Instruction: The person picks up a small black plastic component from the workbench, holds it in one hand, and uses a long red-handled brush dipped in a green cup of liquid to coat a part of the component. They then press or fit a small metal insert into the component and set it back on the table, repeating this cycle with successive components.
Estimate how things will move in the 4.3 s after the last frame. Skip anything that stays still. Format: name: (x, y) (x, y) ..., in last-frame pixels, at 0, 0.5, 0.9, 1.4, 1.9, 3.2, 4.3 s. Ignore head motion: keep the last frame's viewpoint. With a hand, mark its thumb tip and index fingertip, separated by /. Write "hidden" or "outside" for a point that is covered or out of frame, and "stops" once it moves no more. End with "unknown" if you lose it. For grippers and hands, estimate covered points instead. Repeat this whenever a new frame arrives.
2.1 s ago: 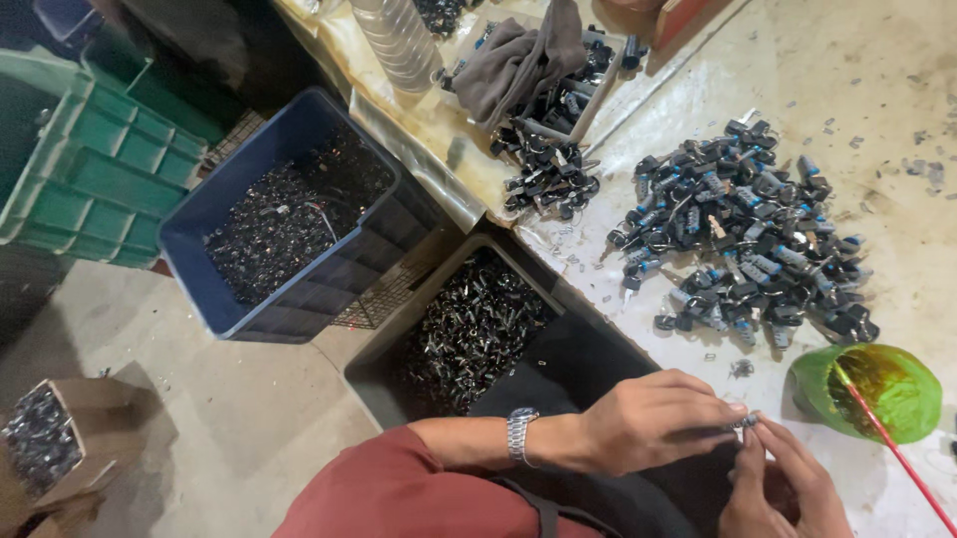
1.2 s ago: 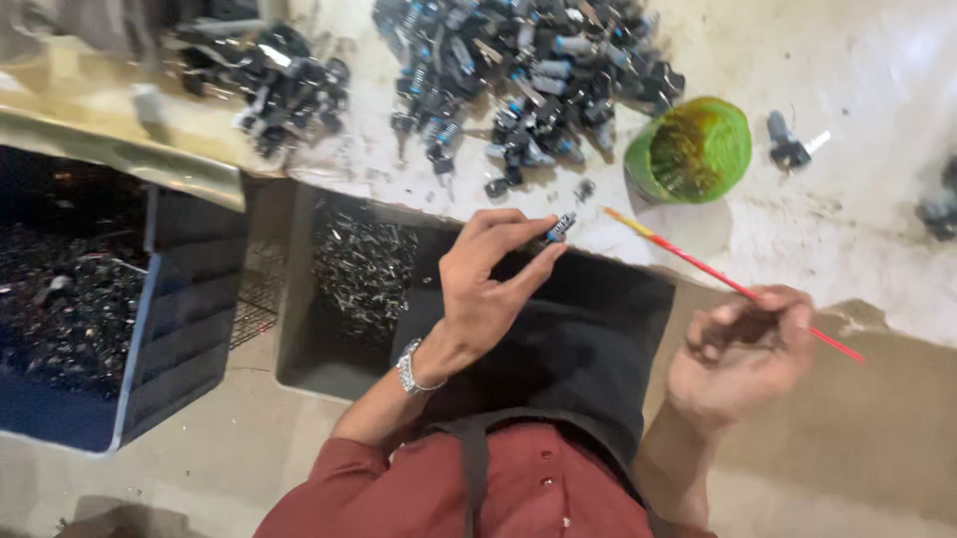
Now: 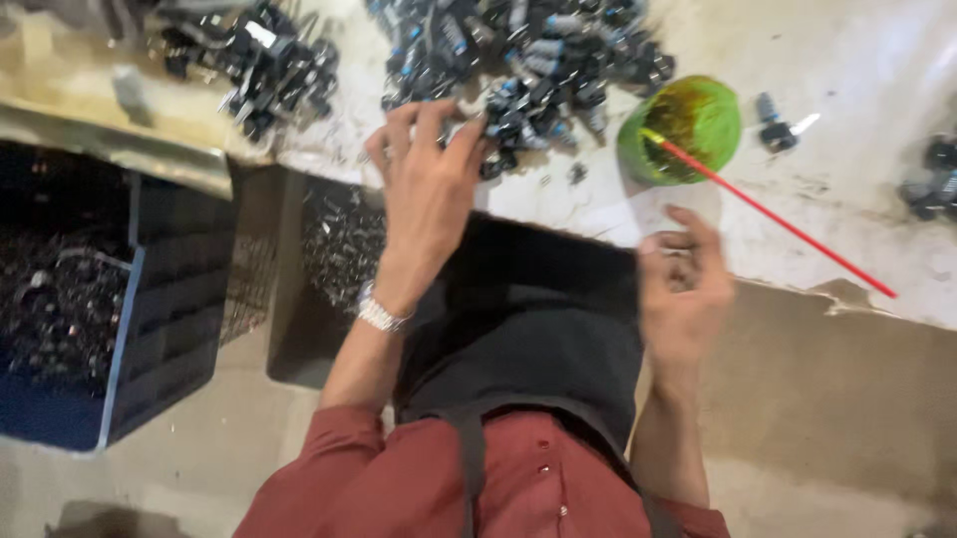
long red-handled brush: (769, 214) (769, 214) (769, 214) (769, 214) (769, 214) (776, 241) (761, 217)
lock cylinder with black key: hidden (420, 166) (499, 210) (576, 255) (587, 272) (494, 239) hidden
left hand: (485, 147)/(481, 121) (414, 168)/(404, 154) (505, 216)/(515, 175) (563, 269)/(574, 235) (563, 279)/(579, 253) (499, 247)/(480, 221) (503, 157)/(528, 129)
right hand: (650, 239)/(669, 214) (543, 259)/(570, 202) (595, 247)/(604, 234) (593, 266)/(602, 258) (585, 284)/(601, 283) (861, 297)/(810, 266) (545, 241)/(572, 187)

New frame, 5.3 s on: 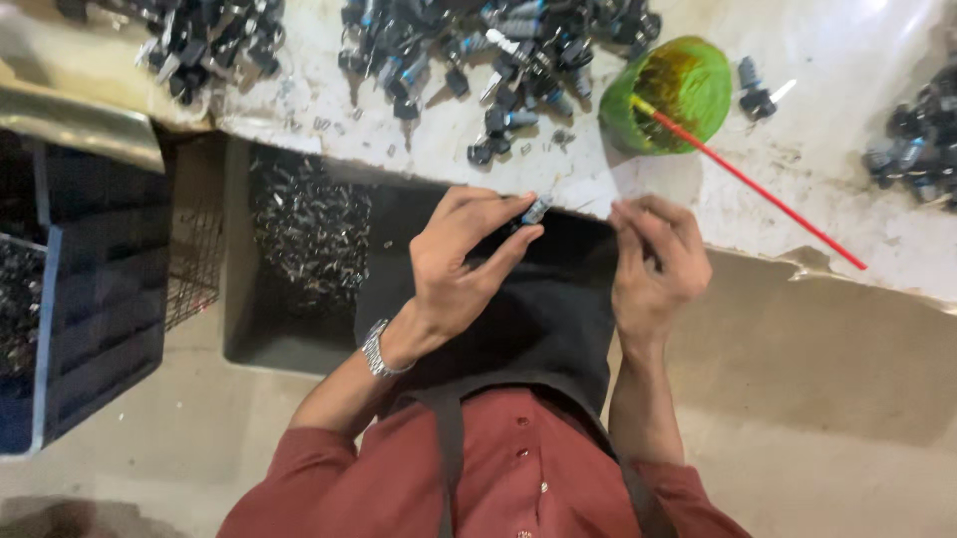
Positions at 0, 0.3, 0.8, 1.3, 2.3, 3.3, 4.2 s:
long red-handled brush: (748, 182) (748, 182) (748, 182) (748, 182) (720, 236) (740, 186) (740, 186)
lock cylinder with black key: (531, 214) (535, 224) (562, 238) (567, 244) (547, 195) hidden hidden
lock cylinder with black key: (511, 120) (511, 120) (511, 120) (511, 120) (511, 120) (509, 188) (553, 239)
left hand: (536, 230)/(525, 194) (537, 241)/(530, 205) (560, 254)/(556, 220) (557, 261)/(557, 233) (545, 212)/(539, 180) (517, 192)/(505, 167) (556, 242)/(547, 226)
right hand: (610, 211)/(618, 200) (591, 195)/(597, 189) (584, 237)/(595, 227) (607, 228)/(626, 229) (774, 267)/(750, 249) (595, 235)/(597, 225) (657, 211)/(662, 207)

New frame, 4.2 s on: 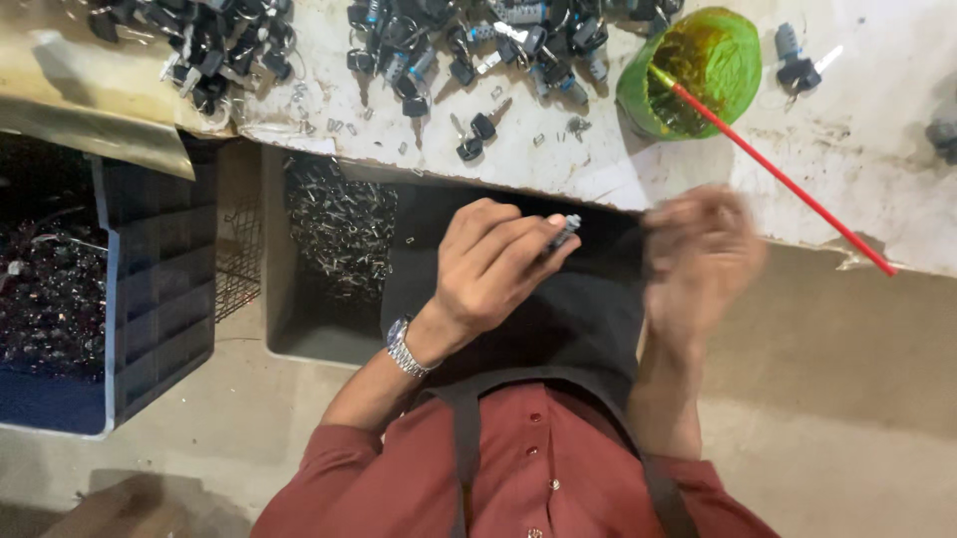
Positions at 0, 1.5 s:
left hand: (568, 235)/(555, 219) (480, 141)/(467, 113)
right hand: (681, 197)/(687, 193) (568, 222)/(594, 163)

